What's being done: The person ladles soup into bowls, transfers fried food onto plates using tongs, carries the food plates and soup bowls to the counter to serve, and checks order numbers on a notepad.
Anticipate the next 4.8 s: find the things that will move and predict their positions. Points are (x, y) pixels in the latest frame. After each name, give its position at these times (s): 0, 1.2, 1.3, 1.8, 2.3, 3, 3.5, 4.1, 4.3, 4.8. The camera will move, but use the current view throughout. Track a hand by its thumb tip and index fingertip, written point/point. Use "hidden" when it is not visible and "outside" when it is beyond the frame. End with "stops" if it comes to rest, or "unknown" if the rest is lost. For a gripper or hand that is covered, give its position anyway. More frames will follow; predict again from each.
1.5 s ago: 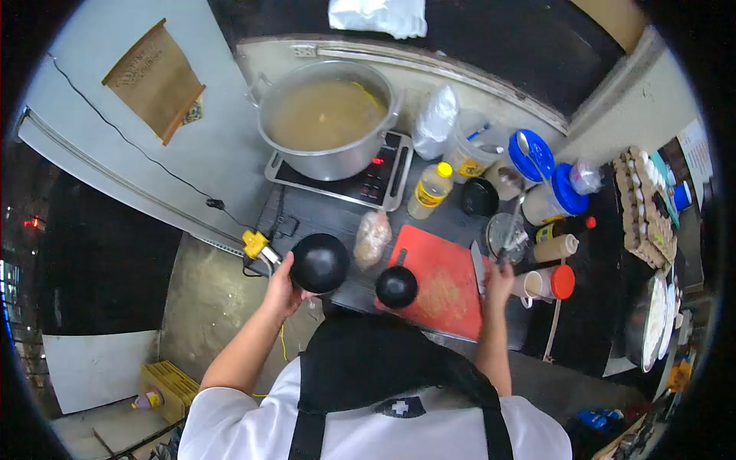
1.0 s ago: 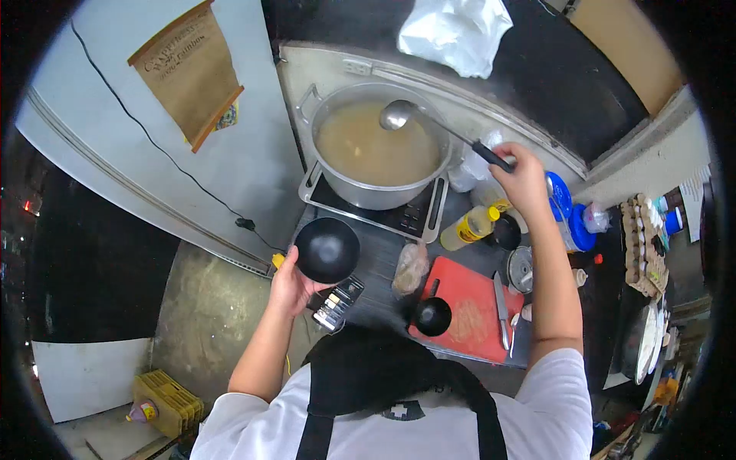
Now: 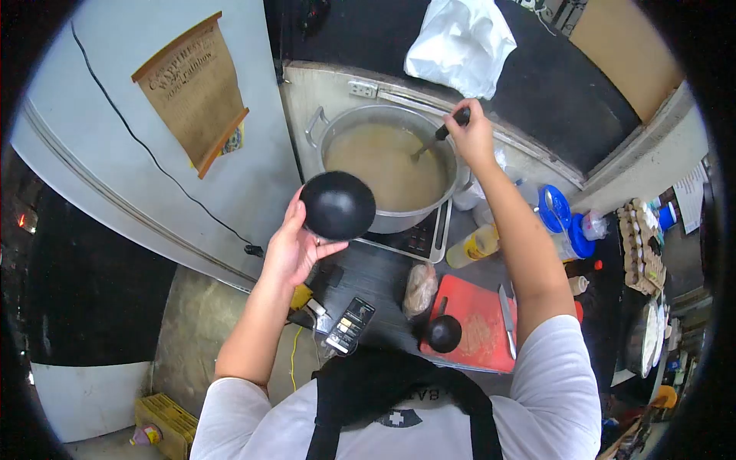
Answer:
small black soup bowl: (337, 206) (381, 145) (380, 145) (378, 140) (345, 148) (361, 155) (382, 147) (416, 161) (463, 204) (528, 318)
metal ladle with black handle: (437, 137) (441, 101) (439, 104) (460, 109) (428, 147) (459, 100) (441, 105) (527, 149) (584, 210) (602, 353)
left hand: (298, 199)/(313, 184) (361, 134)/(360, 132) (359, 134)/(357, 131) (350, 132)/(356, 131) (315, 140)/(326, 138) (336, 144)/(341, 139) (355, 136)/(366, 137) (383, 141)/(398, 144) (421, 174)/(438, 179) (492, 284)/(497, 281)
right hand: (447, 116)/(460, 109) (464, 39)/(478, 31) (459, 54)/(475, 45) (484, 116)/(501, 120) (435, 135)/(444, 126) (485, 47)/(499, 45) (470, 55)/(490, 49) (569, 155)/(587, 159) (634, 235)/(637, 241) (623, 375)/(622, 381)

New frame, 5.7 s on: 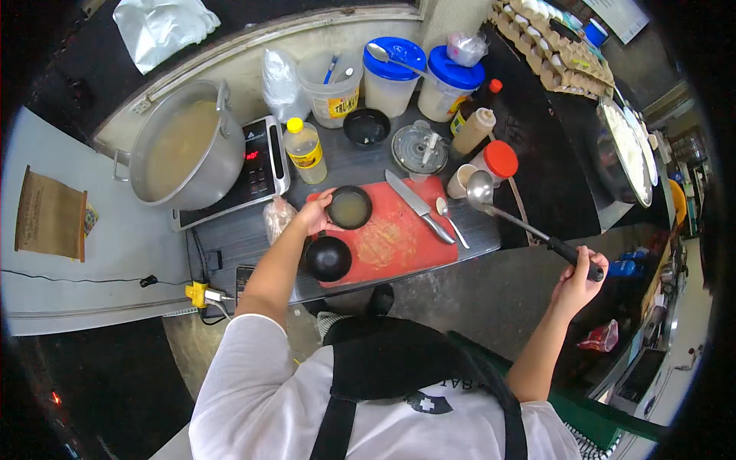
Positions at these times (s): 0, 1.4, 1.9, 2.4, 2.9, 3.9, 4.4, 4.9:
small black soup bowl: (328, 259) (175, 297) (116, 261) (108, 191) (130, 163) (108, 171) (103, 185) (110, 180)
metal ladle with black handle: (531, 230) (138, 126) (151, 116) (141, 95) (94, 125) (116, 127) (132, 127) (133, 112)
left hand: (331, 193)/(339, 189) (150, 295)/(170, 284) (97, 270)/(116, 251) (96, 198)/(113, 189) (115, 166)/(132, 157) (97, 181)/(111, 170) (92, 195)/(107, 185) (99, 191)/(114, 180)
right hand: (585, 248)/(593, 257) (137, 122)/(141, 110) (142, 95)/(150, 91) (121, 50)/(134, 46) (66, 82)/(80, 70) (114, 120)/(119, 108) (118, 93)/(128, 90) (117, 86)/(128, 79)

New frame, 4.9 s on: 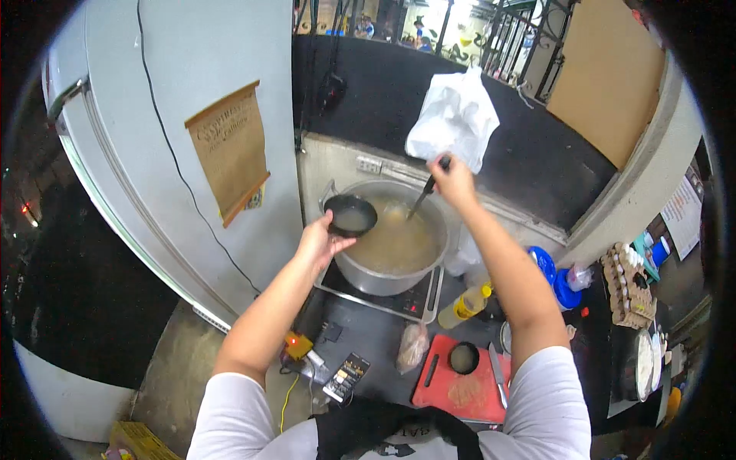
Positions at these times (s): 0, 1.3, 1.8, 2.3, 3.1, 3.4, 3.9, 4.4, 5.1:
small black soup bowl: (350, 215) (371, 220) (382, 215) (383, 213) (376, 220) (367, 224) (378, 268) (425, 340) (488, 338)
metal ladle with black handle: (422, 195) (447, 168) (434, 171) (437, 166) (466, 182) (445, 235) (525, 322) (505, 337) (503, 344)
left hand: (329, 210)/(341, 213) (354, 211)/(365, 217) (364, 208)/(373, 209) (363, 206)/(372, 209) (356, 213)/(366, 216) (344, 218)/(358, 224) (355, 263)/(367, 264) (409, 346)/(417, 337) (480, 332)/(481, 328)
right hand: (429, 163)/(436, 167) (466, 116)/(472, 119) (460, 131)/(464, 135) (472, 133)/(476, 134) (505, 154)/(507, 158) (459, 251)/(463, 242) (523, 331)/(530, 331) (496, 376)/(497, 370) (457, 372)/(478, 339)

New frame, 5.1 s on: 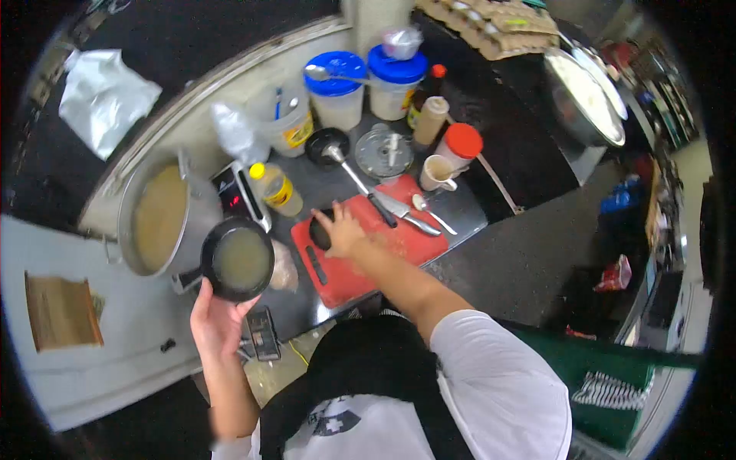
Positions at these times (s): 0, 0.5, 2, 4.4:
small black soup bowl: (325, 229) (346, 231) (660, 180) hidden
small black soup bowl: (238, 260) (282, 197) (638, 61) hidden
left hand: (204, 278)/(223, 256) (235, 200)/(267, 189) (625, 40)/(619, 41) unknown
right hand: (330, 255)/(316, 208) (351, 261)/(342, 204) (658, 192)/(662, 168) unknown

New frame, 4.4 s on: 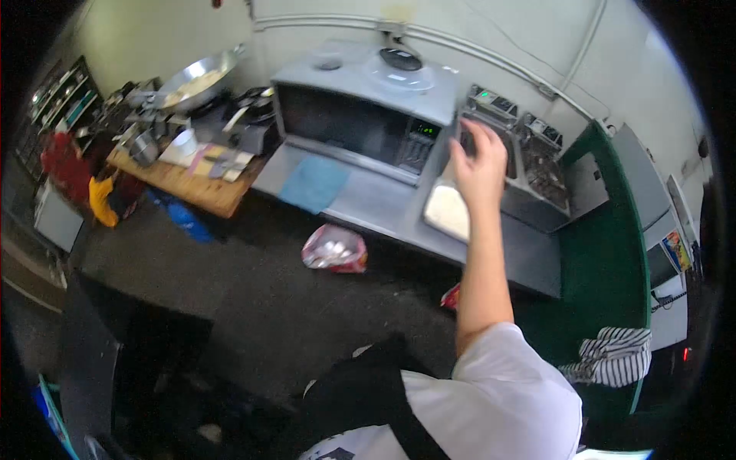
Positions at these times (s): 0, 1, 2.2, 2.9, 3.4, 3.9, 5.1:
metal tongs: hidden (551, 150) (515, 132) (515, 134) (517, 122) hidden hidden

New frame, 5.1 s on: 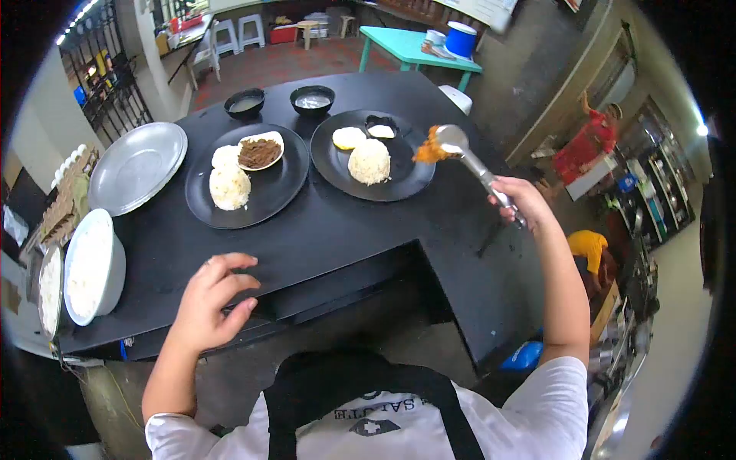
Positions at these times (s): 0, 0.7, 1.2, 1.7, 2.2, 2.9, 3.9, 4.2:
metal tongs: (480, 170) (457, 158) (458, 152) (441, 141) (433, 144) (568, 360) hidden hidden
piece of fried chicken: (431, 148) (411, 156) (411, 145) (411, 140) (410, 137) (419, 147) hidden hidden
left hand: (250, 307)/(251, 290) (352, 138)/(353, 129) (379, 138)/(382, 102) (375, 142)/(385, 104) (372, 139)/(383, 103) (371, 131)/(417, 133) outside outside
right hand: (495, 183)/(490, 185) (475, 167)/(472, 172) (493, 171)/(485, 148) (484, 149)/(468, 137) (475, 146)/(459, 136) (544, 405)/(570, 380) unknown

